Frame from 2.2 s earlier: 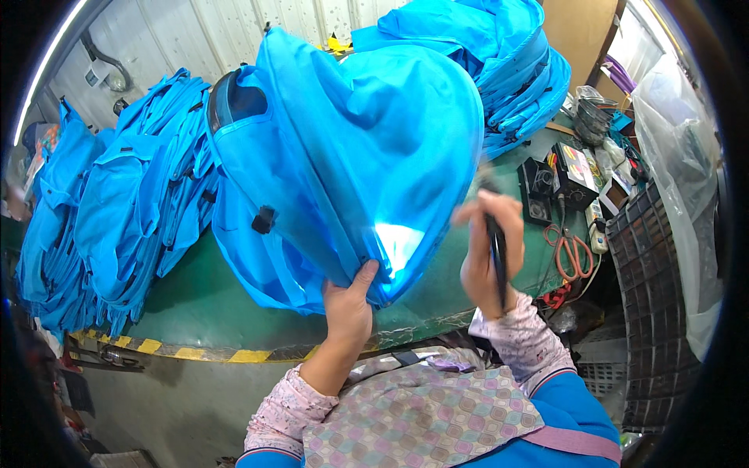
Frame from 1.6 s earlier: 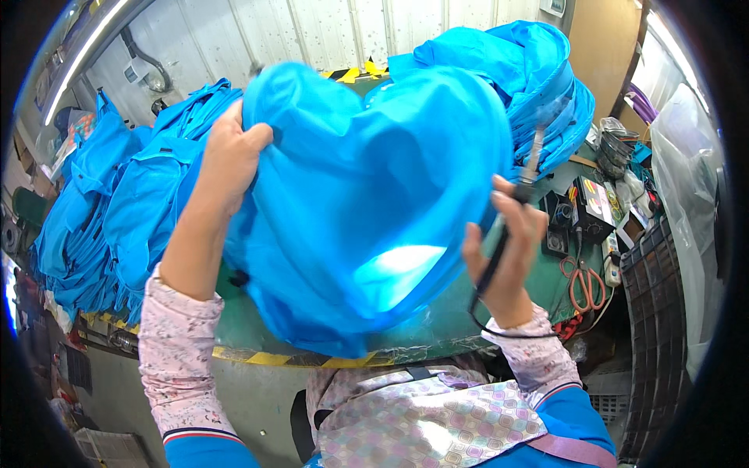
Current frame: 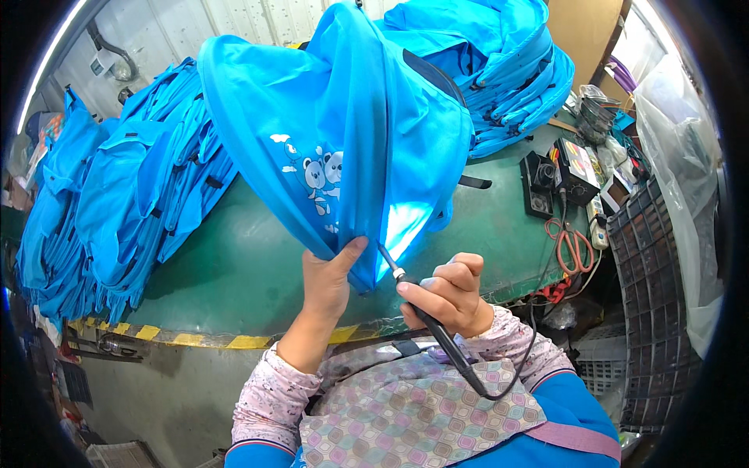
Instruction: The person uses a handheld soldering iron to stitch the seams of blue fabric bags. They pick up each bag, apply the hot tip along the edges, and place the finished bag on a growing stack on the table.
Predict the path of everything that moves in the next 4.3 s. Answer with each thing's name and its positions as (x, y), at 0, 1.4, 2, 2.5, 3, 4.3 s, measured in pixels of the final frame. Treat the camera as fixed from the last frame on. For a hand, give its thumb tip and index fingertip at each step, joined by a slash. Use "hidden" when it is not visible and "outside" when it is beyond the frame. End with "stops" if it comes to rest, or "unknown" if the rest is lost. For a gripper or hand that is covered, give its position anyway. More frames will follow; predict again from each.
black soldering iron: (428, 316) (414, 311) (497, 192) (489, 132) (531, 164) (495, 182)
blue fabric canopy bag: (339, 146) (381, 136) (373, 142) (359, 77) (453, 26) (445, 49)
stack of blue fabric bags: (152, 199) (152, 199) (152, 199) (152, 199) (152, 199) (169, 177)
left hand: (363, 242)/(347, 215) (372, 236)/(357, 236) (361, 236)/(347, 230) (369, 207)/(363, 163) (499, 65)/(499, 46) (184, 120)/(163, 112)
right hand: (400, 301)/(400, 288) (389, 292)/(385, 278) (473, 187)/(490, 169) (424, 157)/(477, 115) (500, 168)/(529, 152) (468, 175)/(481, 165)

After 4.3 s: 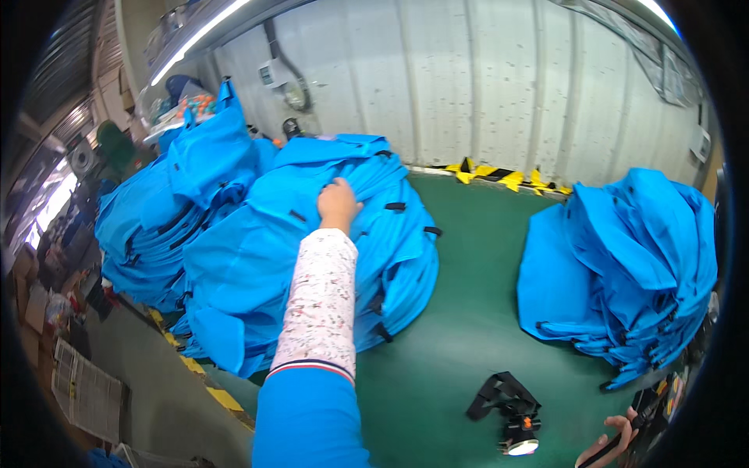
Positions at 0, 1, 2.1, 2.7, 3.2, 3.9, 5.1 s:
black soldering iron: (614, 442) (592, 428) (619, 424) (577, 419) hidden hidden outside
blue fabric canopy bag: (199, 164) (199, 164) (179, 186) (174, 160) (225, 253) outside (520, 411)
blue fabric canopy bag: (275, 234) (270, 281) (273, 255) (273, 255) (273, 255) (273, 255) hidden
stack of blue fabric bags: (322, 263) (296, 315) (243, 406) stops
left hand: (359, 206)/(338, 185) (315, 353)/(314, 340) (246, 174)/(247, 158) (174, 165)/(165, 171) (276, 409)/(278, 358) outside outside/(522, 440)
right hand: (603, 435)/(615, 418) (586, 412)/(612, 383) (613, 403)/(638, 376) (567, 412)/(588, 390) unknown

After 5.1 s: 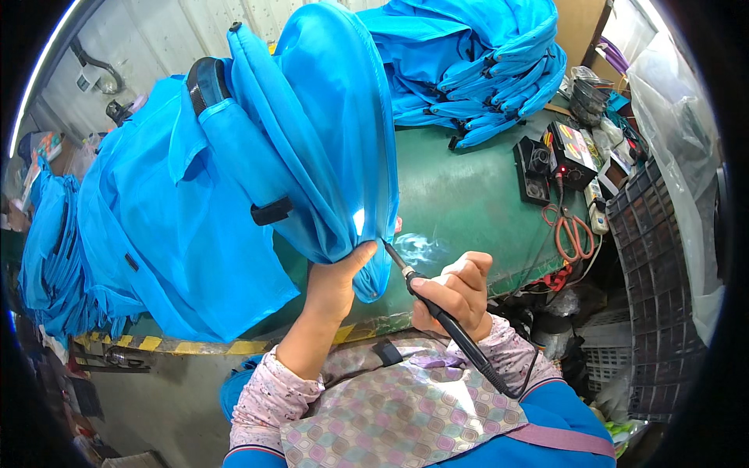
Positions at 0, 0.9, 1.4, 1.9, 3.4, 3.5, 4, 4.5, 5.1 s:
black soldering iron: (442, 314) (439, 181) (373, 212) (426, 308) (574, 149) (549, 172) (426, 146) (433, 324) (439, 276)
blue fabric canopy bag: (293, 158) (304, 168) (288, 164) (303, 160) (284, 165) (248, 175) (303, 149) (338, 140) (340, 142)
left hand: (377, 247)/(363, 211) (316, 260)/(304, 239) (350, 253)/(334, 223) (357, 251)/(334, 226) (72, 59)/(93, 13) (93, 42)/(100, 6) (344, 257)/(342, 234) (360, 239)/(356, 225) (362, 240)/(355, 227)
right hand: (411, 295)/(413, 282) (417, 188)/(422, 160) (345, 236)/(343, 212) (384, 297)/(390, 275) (476, 139)/(582, 120) (433, 173)/(523, 158) (380, 151)/(412, 115) (402, 312)/(404, 296) (402, 277)/(407, 257)

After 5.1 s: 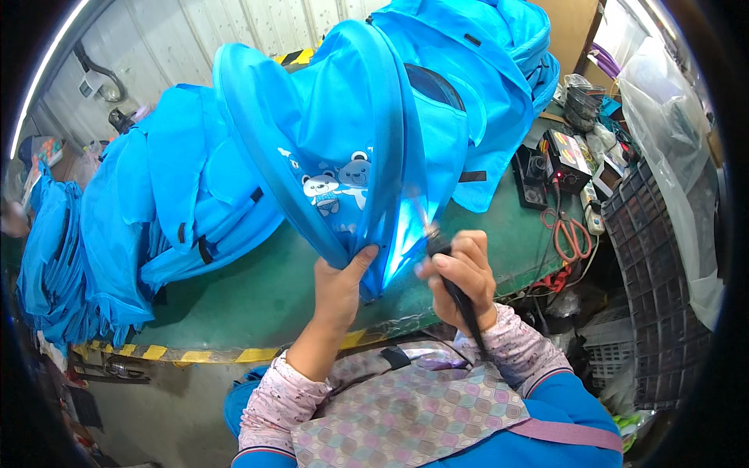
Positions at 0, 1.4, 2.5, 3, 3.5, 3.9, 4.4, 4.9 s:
black soldering iron: (449, 275) (489, 225) (506, 166) (517, 171) (477, 193) (349, 183) (440, 167) (489, 256)
blue fabric canopy bag: (351, 152) (365, 146) (456, 23) stops
blue fabric canopy bag: (164, 181) (164, 181) (164, 181) (164, 181) (179, 127) (269, 145) (315, 163) (335, 156)
left hand: (372, 246)/(364, 234) (348, 252)/(335, 243) (476, 70)/(475, 47) (284, 225)/(286, 187) (162, 130)/(140, 107) (252, 171)/(200, 162) (387, 268)/(376, 245) (393, 251)/(387, 226)
right hand: (414, 278)/(420, 257) (473, 213)/(487, 184) (481, 171)/(498, 154) (499, 168)/(509, 149) (451, 200)/(460, 175) (306, 226)/(322, 181) (386, 190)/(412, 166) (451, 253)/(468, 230)

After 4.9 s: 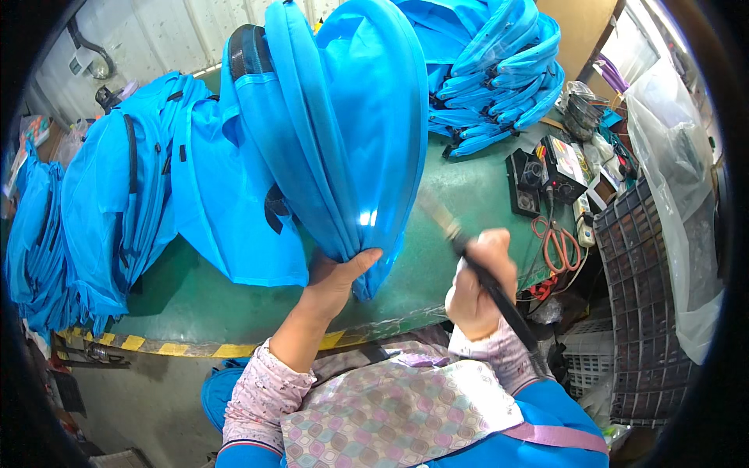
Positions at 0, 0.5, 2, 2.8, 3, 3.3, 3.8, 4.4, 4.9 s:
black soldering iron: (480, 271) (448, 312) (437, 305) (481, 214) (474, 160) (472, 181) (627, 222) (450, 175) (459, 318)
blue fabric canopy bag: (322, 146) (318, 145) (341, 147) (341, 154) (326, 152) (312, 164) (315, 185) (300, 160) (349, 131)
left hand: (376, 253)/(371, 225) (379, 245)/(367, 216) (372, 246)/(355, 226) (363, 260)/(352, 239) (354, 325)/(340, 305) (191, 84)/(129, 66) unknown
right hand: (439, 264)/(460, 243) (414, 293)/(424, 279) (401, 289)/(407, 270) (452, 216)/(469, 195) (436, 165)/(462, 138) (431, 189)/(450, 167) (550, 190)/(643, 175) (395, 181)/(435, 153) (426, 314)/(438, 303)

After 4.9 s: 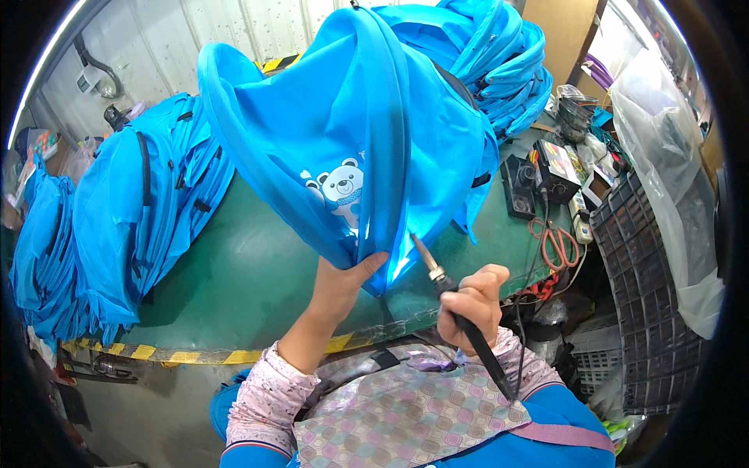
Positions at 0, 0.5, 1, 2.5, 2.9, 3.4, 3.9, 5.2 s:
black soldering iron: (459, 310) (434, 322) (458, 303) (489, 120) (509, 177) (512, 175) (484, 183) (377, 184)
blue fabric canopy bag: (351, 146) (357, 152) (361, 154) (380, 60) (437, 20) (433, 36) stops
blue fabric canopy bag: (126, 205) (126, 205) (126, 205) (126, 205) (126, 205) (126, 205) (126, 205) (269, 181)
left hand: (384, 253)/(369, 226) (380, 250)/(365, 231) (361, 283)/(347, 269) (366, 174)/(355, 132) (445, 59)/(450, 43) (445, 105)/(459, 76) (168, 220)/(156, 185) (247, 159)/(188, 147)
right hand: (428, 309)/(438, 296) (412, 310)/(409, 303) (420, 311)/(431, 292) (453, 121)/(484, 85) (494, 170)/(506, 157) (503, 168)/(506, 155) (468, 183)/(474, 164) (329, 197)/(358, 155)

